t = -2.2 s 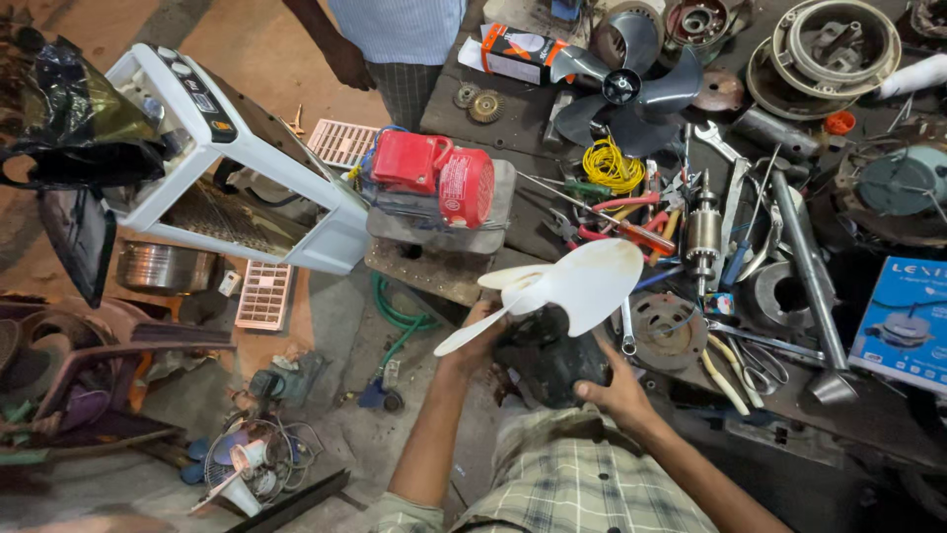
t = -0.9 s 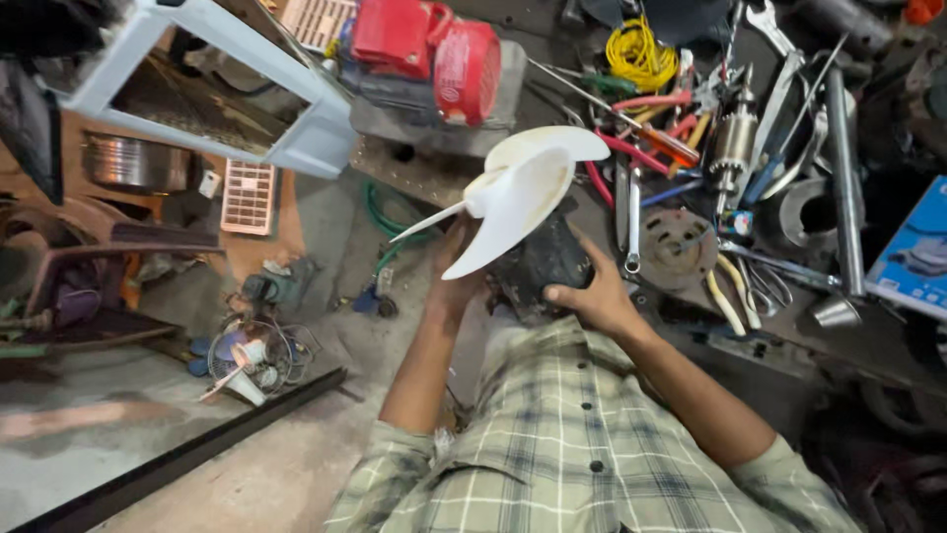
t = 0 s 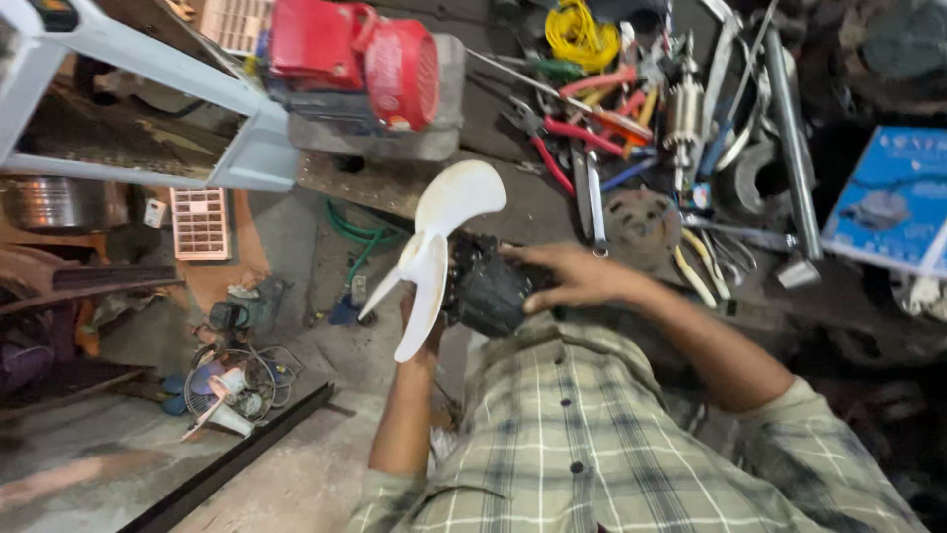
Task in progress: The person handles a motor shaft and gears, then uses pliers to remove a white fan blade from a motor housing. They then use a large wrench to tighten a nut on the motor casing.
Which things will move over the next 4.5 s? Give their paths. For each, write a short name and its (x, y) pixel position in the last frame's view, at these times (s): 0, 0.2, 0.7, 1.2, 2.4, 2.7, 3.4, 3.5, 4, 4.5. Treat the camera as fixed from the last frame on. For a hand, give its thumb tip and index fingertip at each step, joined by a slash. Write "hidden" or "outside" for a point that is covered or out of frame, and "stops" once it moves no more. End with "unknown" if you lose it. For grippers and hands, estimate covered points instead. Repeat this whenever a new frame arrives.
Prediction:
white three-blade fan: (432, 252) (428, 249) (429, 225) (441, 213) (447, 247) (459, 236) (477, 210) (480, 206) (494, 173) (497, 177)
black cylindrical motor: (490, 289) (486, 285) (485, 261) (494, 253) (497, 293) (505, 284) (518, 268) (521, 265) (538, 228) (539, 230)
red-handled combination pliers: (553, 139) (553, 139) (557, 124) (648, 164) (500, 258) (513, 245) (541, 216) (548, 209) (576, 172) (572, 181)
left hand: (415, 267)/(427, 241) (407, 269)/(432, 243) (405, 259)/(428, 222) (414, 238)/(432, 205) (422, 273)/(439, 249) (430, 261)/(447, 239) (450, 232)/(459, 214) (454, 227)/(462, 209) (477, 191)/(470, 178) (476, 190)/(473, 172)
right hand: (530, 291)/(518, 243) (552, 169)/(563, 120) (578, 131)/(585, 127) (661, 178)/(637, 169) (538, 272)/(534, 237) (545, 261)/(542, 225) (567, 239)/(565, 206) (571, 235)/(572, 201) (605, 193)/(592, 174) (578, 207)/(600, 188)

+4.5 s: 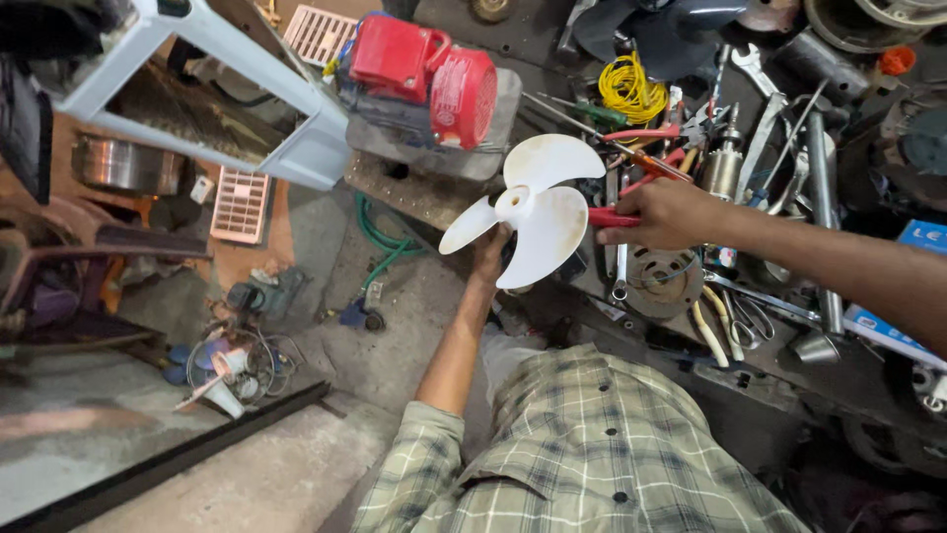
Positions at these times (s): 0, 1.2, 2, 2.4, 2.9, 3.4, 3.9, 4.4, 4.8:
white three-blade fan: (530, 206) (558, 192) (572, 204) (589, 230) (527, 231) (503, 223) (522, 226) (544, 194) (534, 186)
black cylindrical motor: (562, 264) hidden hidden hidden hidden (540, 287) (550, 288) hidden hidden
red-handled combination pliers: (604, 216) (639, 229) (661, 243) (665, 243) (656, 246) (593, 235) (591, 234) (641, 205) (623, 199)
left hand: (508, 214)/(508, 197) (544, 205)/(533, 193) (565, 223)/(551, 206) (590, 253)/(584, 232) (516, 241)/(510, 222) (475, 235)/(494, 226) (502, 231)/(506, 222) (542, 207)/(530, 207) (529, 194)/(522, 197)
right hand: (605, 245)/(629, 231) (644, 261)/(658, 242) (660, 277)/(665, 254) (666, 285)/(651, 262) (683, 283)/(691, 262) (625, 270)/(632, 240) (610, 264)/(620, 240) (652, 235)/(649, 201) (643, 211)/(634, 171)

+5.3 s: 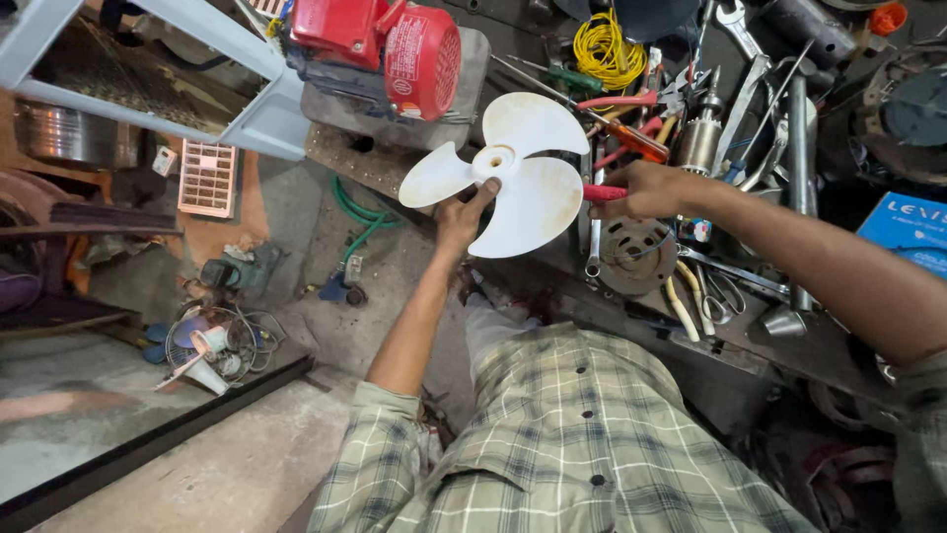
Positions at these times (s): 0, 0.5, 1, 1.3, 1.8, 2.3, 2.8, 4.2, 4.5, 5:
white three-blade fan: (506, 169) (502, 173) (495, 177) (497, 178) (494, 174) (493, 179) (496, 184) (558, 228) (587, 245) (619, 242)
black cylindrical motor: hidden hidden hidden hidden (531, 221) (537, 196) (535, 205) hidden (522, 270) (538, 262)
red-handled combination pliers: (599, 191) (596, 196) (579, 195) (704, 174) (819, 91) stops
left hand: (496, 185)/(487, 179) (497, 184)/(490, 183) (489, 185)/(479, 171) (487, 185)/(477, 173) (464, 179)/(458, 164) (463, 187)/(459, 176) (468, 194)/(464, 180) (513, 235)/(509, 223) (521, 254)/(515, 234) (544, 244)/(540, 221)
right hand: (592, 216)/(607, 199) (592, 219)/(590, 170) (613, 186)/(594, 156) (702, 204)/(727, 168) (525, 206)/(534, 180) (503, 192)/(519, 177) (501, 194)/(521, 176) (528, 261)/(533, 237) (547, 253)/(551, 235) (578, 229)/(566, 231)

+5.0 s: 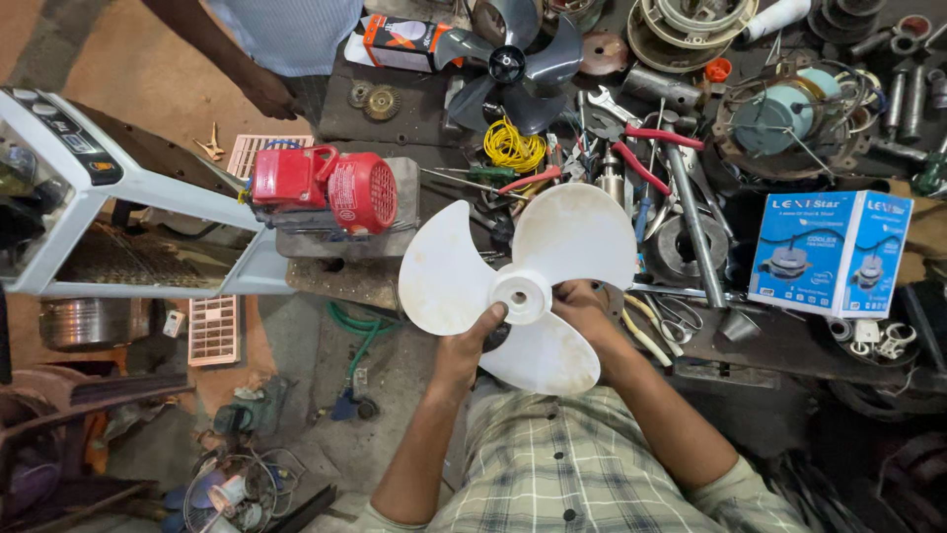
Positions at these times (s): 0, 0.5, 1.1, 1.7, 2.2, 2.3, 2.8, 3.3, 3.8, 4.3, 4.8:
white three-blade fan: (519, 293) (518, 294) (552, 276) (649, 142) (603, 137) (595, 136) (580, 131) stops
black cylindrical motor: (506, 329) (504, 329) (498, 313) (492, 297) (492, 297) (493, 297) (495, 298) (493, 302) (506, 295) (472, 316) (466, 331)
left hand: (500, 311)/(496, 291) (500, 310)/(496, 292) (503, 301)/(491, 276) (494, 300)/(492, 282) (492, 295)/(487, 283) (494, 297)/(488, 281) (499, 295)/(489, 292) (506, 307)/(489, 281) (509, 291)/(501, 262) (430, 293)/(453, 292) (427, 333)/(458, 307)
right hand: (535, 291)/(528, 295) (538, 298)/(532, 301) (582, 282)/(571, 279) (700, 98)/(696, 98) unknown

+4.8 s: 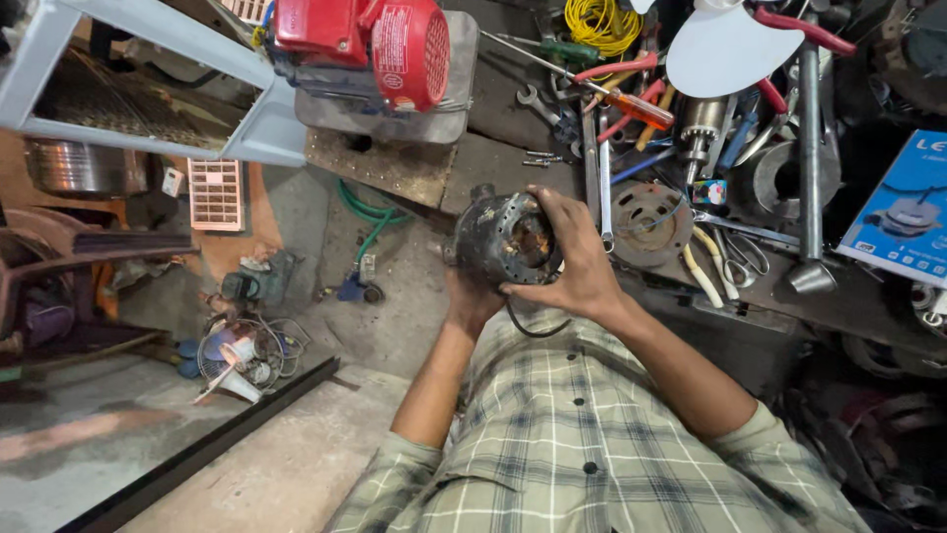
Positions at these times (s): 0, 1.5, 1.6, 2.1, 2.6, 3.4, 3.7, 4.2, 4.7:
black cylindrical motor: (506, 241) (518, 205) (520, 205) (529, 199) (520, 202) stops
large silver locking pliers: (802, 113) (802, 113) (802, 113) (802, 113) (809, 117) (920, 105) outside (581, 283) (587, 291)
left hand: (458, 236)/(495, 212) (499, 197)/(480, 188) (502, 190)/(482, 181) (512, 211)/(501, 183) (546, 231)/(544, 207) (525, 233)/(522, 211) (553, 240)/(557, 220) (550, 247)/(563, 244) (558, 242)/(575, 237)
right hand: (506, 292)/(545, 187) (555, 222)/(555, 223) (561, 227)/(561, 220) (759, 217)/(770, 203) (790, 126)/(816, 131) (912, 154)/(905, 161) (901, 255)/(897, 263) (580, 328)/(573, 308) (575, 320)/(560, 306)

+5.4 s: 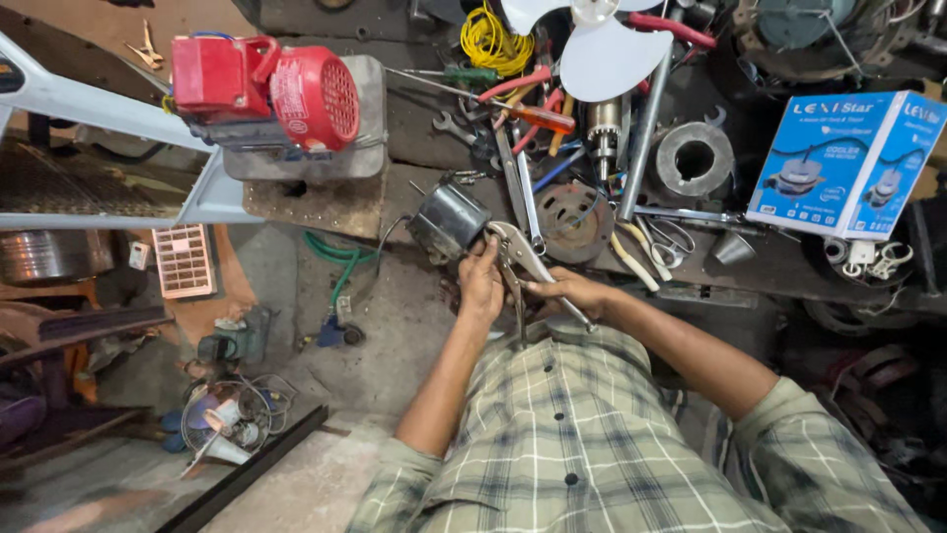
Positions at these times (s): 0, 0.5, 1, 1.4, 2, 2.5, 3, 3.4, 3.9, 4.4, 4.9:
left hand: (493, 236)/(496, 229) (489, 237)/(493, 227) (478, 233)/(482, 226) (478, 231)/(479, 225) (470, 233)/(469, 229) (518, 276)/(531, 265) (517, 253)/(537, 251) (523, 245)/(541, 246) (523, 244)/(541, 245) (522, 248)/(542, 247) (522, 257)/(541, 256)
right hand: (528, 286)/(513, 289) (528, 283)/(510, 290) (514, 295)/(502, 301) (524, 298)/(504, 312) (519, 309)/(492, 307) (520, 305)/(495, 301) (584, 320)/(570, 333) (590, 320)/(598, 310) (579, 320)/(587, 316) (585, 313)/(581, 306) (548, 300)/(522, 308)

